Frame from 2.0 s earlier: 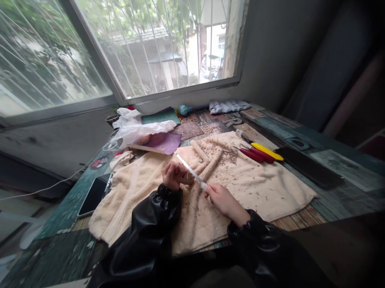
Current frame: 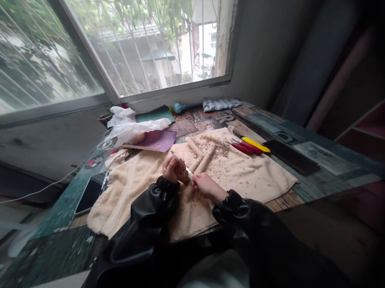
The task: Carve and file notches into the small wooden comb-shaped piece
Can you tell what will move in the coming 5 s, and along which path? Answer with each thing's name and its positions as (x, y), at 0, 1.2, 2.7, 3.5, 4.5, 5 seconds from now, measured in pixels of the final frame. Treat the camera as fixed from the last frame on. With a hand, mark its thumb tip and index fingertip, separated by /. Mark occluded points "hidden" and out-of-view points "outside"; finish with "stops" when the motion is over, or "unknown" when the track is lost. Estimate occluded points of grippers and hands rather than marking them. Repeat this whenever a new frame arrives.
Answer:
flat metal file with wooden handle: (188, 172) (194, 179) (190, 173) (190, 173) (189, 174) (192, 176)
left hand: (176, 158)/(175, 169) (175, 159)/(176, 171) (175, 155)/(176, 167) (175, 155)/(180, 162) (177, 157)/(176, 169) (178, 157)/(177, 169)
right hand: (192, 178)/(193, 185) (201, 188)/(203, 196) (197, 180)/(199, 187) (198, 180)/(201, 188) (196, 182)/(199, 188) (195, 182)/(197, 189)

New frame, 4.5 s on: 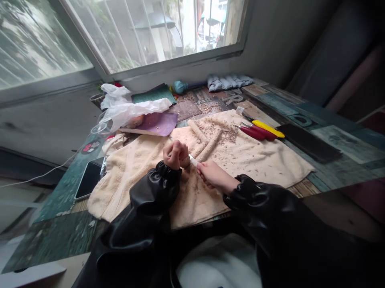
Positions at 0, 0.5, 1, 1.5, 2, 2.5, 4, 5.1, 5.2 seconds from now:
left hand: (179, 141)/(178, 155) (181, 141)/(179, 155) (172, 139)/(176, 151) (173, 139)/(187, 143) (176, 140)/(183, 152) (170, 138)/(175, 152) (171, 137)/(177, 151) (183, 142)/(184, 156) (183, 142)/(184, 156)
right hand: (200, 169)/(203, 176) (198, 169)/(201, 176) (198, 168)/(201, 176) (198, 168)/(200, 176) (198, 169)/(200, 177) (203, 174)/(207, 185) (204, 175)/(204, 184) (201, 167)/(204, 176) (203, 169)/(207, 179)

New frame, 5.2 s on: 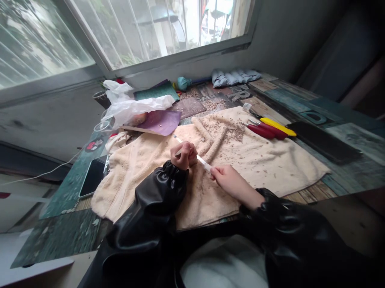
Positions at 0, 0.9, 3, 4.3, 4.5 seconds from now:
flat metal file with wooden handle: (202, 161) (196, 152) hidden (182, 130) (200, 117)
small notched wooden comb piece: (192, 160) (192, 157) (189, 161) (186, 152) (199, 145)
left hand: (187, 141)/(188, 155) (185, 139)/(185, 153) (168, 135)/(172, 150) (212, 182)/(210, 177) (210, 171)/(214, 158)
right hand: (208, 169)/(212, 180) (204, 165)/(202, 174) unknown

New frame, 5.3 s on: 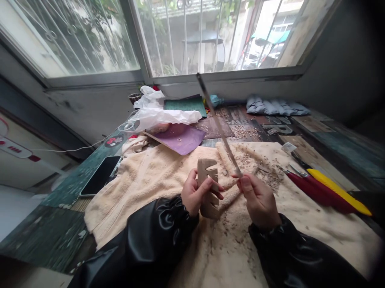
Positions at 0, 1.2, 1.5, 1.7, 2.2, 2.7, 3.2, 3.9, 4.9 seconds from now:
flat metal file with wooden handle: (226, 141) (238, 147) (249, 142) (247, 153) (220, 160) (212, 185) (219, 193) (214, 190) (216, 192)
small notched wooden comb piece: (208, 186) (216, 187) (220, 189) (223, 194) (190, 180) (194, 188) (207, 192) (208, 196) (213, 200)
left hand: (214, 179)/(207, 175) (222, 193)/(219, 183) (224, 200)/(219, 174) (229, 226)/(226, 179) (189, 166)/(190, 159) (183, 161)/(193, 174) (209, 162)/(217, 166) (213, 167)/(205, 178) (219, 166)/(223, 178)
right hand: (242, 180)/(233, 178) (234, 181)/(231, 186) (237, 176)/(242, 187) (237, 174)/(247, 188) (228, 182)/(229, 191) (222, 201)/(224, 213) (227, 207)/(228, 222) (222, 204)/(221, 217) (222, 206)/(221, 220)

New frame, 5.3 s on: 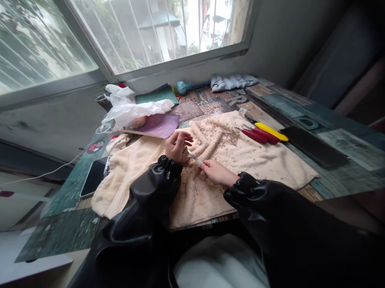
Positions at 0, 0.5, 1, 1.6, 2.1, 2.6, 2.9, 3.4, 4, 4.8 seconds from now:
left hand: (184, 133)/(190, 137) (183, 134)/(186, 146) (179, 133)/(187, 143) (180, 138)/(183, 151) (182, 137)/(191, 146) (183, 137)/(192, 145) (184, 136)/(189, 149) (174, 132)/(179, 144) (176, 131)/(182, 142) (183, 135)/(190, 136)
right hand: (199, 164)/(199, 174) (200, 164)/(200, 172) (202, 165)/(202, 174) (202, 169)/(205, 180) (201, 167)/(205, 178) (200, 166)/(203, 176) (201, 170)/(205, 180) (198, 167)/(201, 177) (199, 165)/(201, 173) (201, 162)/(203, 170)

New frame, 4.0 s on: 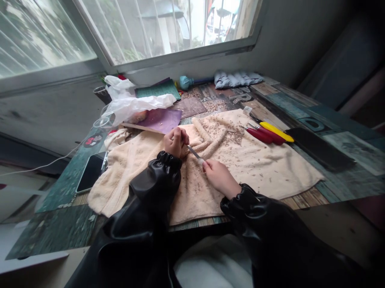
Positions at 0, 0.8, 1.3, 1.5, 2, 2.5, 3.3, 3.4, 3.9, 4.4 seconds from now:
small notched wooden comb piece: (184, 152) (186, 153) (187, 152) (187, 153) (187, 154) (187, 155) (188, 154) (188, 154) (188, 153) (192, 155)
left hand: (180, 127)/(185, 139) (187, 131)/(194, 133) (186, 128)/(193, 136) (189, 130)/(195, 135) (187, 133)/(188, 146) (189, 129)/(198, 134) (188, 134)/(194, 146) (190, 134)/(194, 146) (184, 129)/(191, 141) (186, 130)/(190, 144)
right hand: (202, 163)/(204, 172) (204, 160)/(206, 169) (204, 161)/(206, 170) (205, 161)/(207, 170) (198, 159)/(202, 167) (205, 164)/(212, 173) (200, 161)/(203, 170) stops

